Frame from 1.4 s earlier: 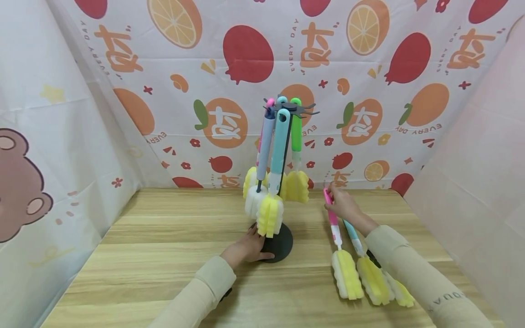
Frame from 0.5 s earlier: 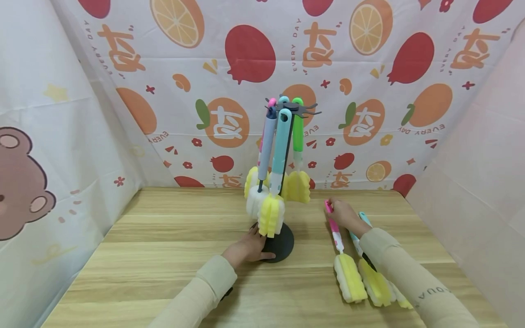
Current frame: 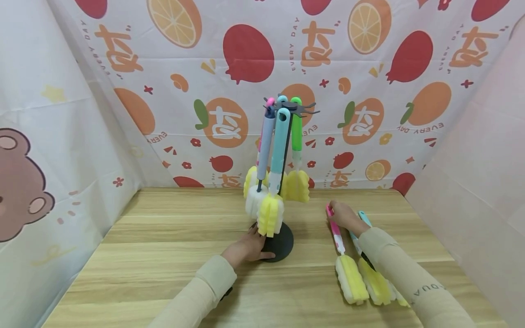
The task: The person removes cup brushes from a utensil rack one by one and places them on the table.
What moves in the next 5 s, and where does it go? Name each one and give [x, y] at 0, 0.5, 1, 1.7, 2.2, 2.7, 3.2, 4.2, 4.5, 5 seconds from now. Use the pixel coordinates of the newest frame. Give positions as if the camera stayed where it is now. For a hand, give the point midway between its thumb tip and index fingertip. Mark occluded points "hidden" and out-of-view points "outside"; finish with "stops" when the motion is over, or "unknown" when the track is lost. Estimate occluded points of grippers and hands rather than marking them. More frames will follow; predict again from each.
green-handled yellow sponge brush: [297, 155] [297, 155] [297, 155] [297, 155] [297, 155] [297, 155] [298, 154] [306, 151] [311, 161] [316, 179]
right hand: [316, 214] [314, 219] [314, 219] [314, 209] [296, 148] [286, 124] [287, 125] [295, 122] [298, 129] [301, 142]

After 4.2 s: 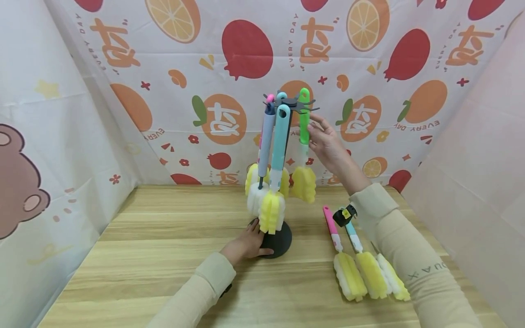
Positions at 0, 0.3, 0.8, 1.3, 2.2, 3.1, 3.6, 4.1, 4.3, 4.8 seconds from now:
green-handled yellow sponge brush: [304, 149] [309, 158] [314, 176] [316, 192] [318, 220] [317, 234] [318, 242] [319, 246] [319, 248] [319, 250]
right hand: [294, 119] [297, 126] [299, 139] [299, 153] [298, 180] [297, 196] [296, 206] [297, 212] [297, 214] [294, 219]

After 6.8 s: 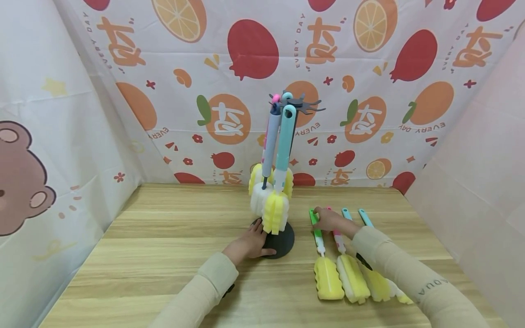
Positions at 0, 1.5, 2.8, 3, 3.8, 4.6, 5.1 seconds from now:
left hand: [259, 239] [255, 234] [263, 171] [274, 160] [278, 147] stops
right hand: [299, 221] [270, 223] [259, 238] stops

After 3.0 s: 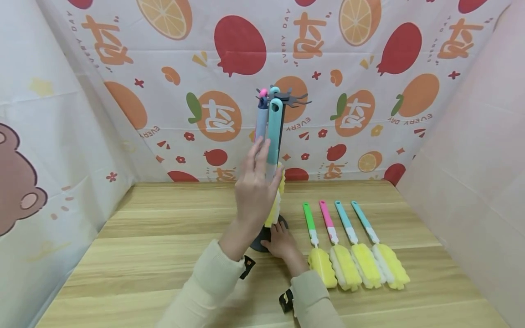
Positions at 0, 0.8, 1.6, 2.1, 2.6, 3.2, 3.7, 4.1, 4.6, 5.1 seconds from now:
teal-handled yellow sponge brush: [272, 163] [272, 163] [270, 163] [269, 163] [267, 168] [251, 181] [232, 195] [224, 203] [225, 218] [226, 223]
left hand: [262, 153] [266, 141] [265, 138] [265, 137] [262, 140] [243, 151] [223, 163] [216, 167] [215, 181] [215, 188]

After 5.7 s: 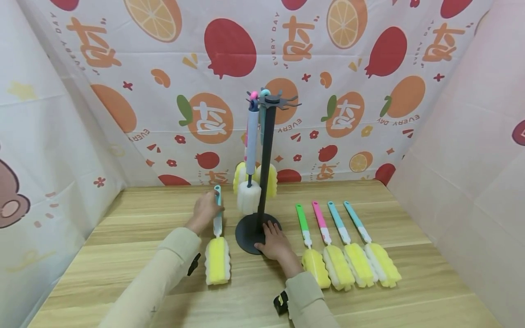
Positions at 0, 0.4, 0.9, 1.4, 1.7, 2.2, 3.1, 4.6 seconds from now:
left hand: [205, 202] [205, 206] [206, 209] [207, 213] [207, 213] [208, 212] [217, 160] [237, 151]

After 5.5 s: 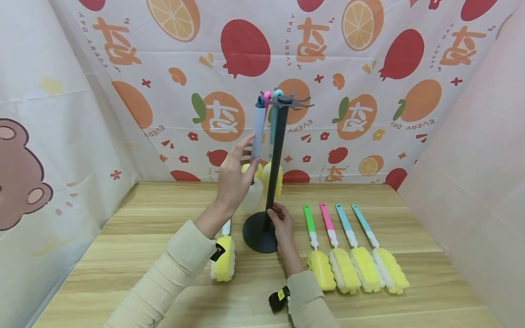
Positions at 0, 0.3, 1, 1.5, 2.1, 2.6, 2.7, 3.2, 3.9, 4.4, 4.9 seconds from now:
lavender-handled white sponge brush: [256, 155] [254, 154] [251, 158] [246, 166] [232, 165] [216, 170] [213, 173] [204, 186] [197, 209] [198, 223] [201, 229]
left hand: [243, 148] [241, 147] [238, 152] [233, 158] [219, 157] [205, 160] [202, 162] [192, 170] [185, 187] [188, 202] [191, 210]

